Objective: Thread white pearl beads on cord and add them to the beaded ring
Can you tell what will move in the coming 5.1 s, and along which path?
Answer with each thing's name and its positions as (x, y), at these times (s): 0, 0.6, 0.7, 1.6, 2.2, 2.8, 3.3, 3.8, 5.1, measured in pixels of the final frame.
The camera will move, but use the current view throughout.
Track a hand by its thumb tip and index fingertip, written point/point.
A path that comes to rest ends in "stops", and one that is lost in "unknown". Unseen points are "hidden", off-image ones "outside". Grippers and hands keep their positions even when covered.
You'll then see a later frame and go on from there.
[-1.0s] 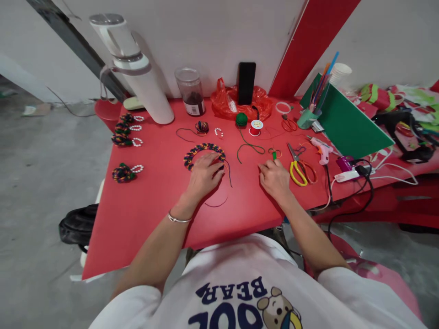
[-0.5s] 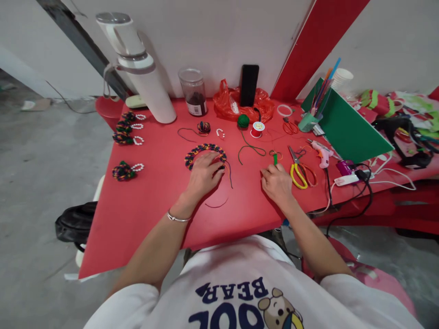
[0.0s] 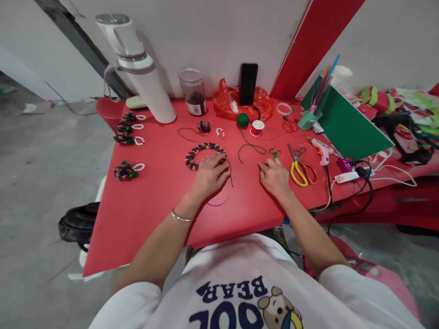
left hand: (229, 171)/(230, 167) (236, 176)/(236, 172) (239, 179)/(240, 174) (305, 279)/(309, 250) (297, 250)/(299, 250) (226, 182)/(229, 186) (235, 188)/(237, 189) (238, 188)/(241, 190) (239, 187)/(241, 189)
right hand: (262, 170)/(258, 167) (276, 205)/(271, 201) (263, 185)/(258, 173) (302, 186)/(294, 179) (296, 182)/(293, 180) (274, 188)/(271, 184) (278, 193)/(274, 186) (278, 191)/(274, 187) (267, 190)/(263, 187)

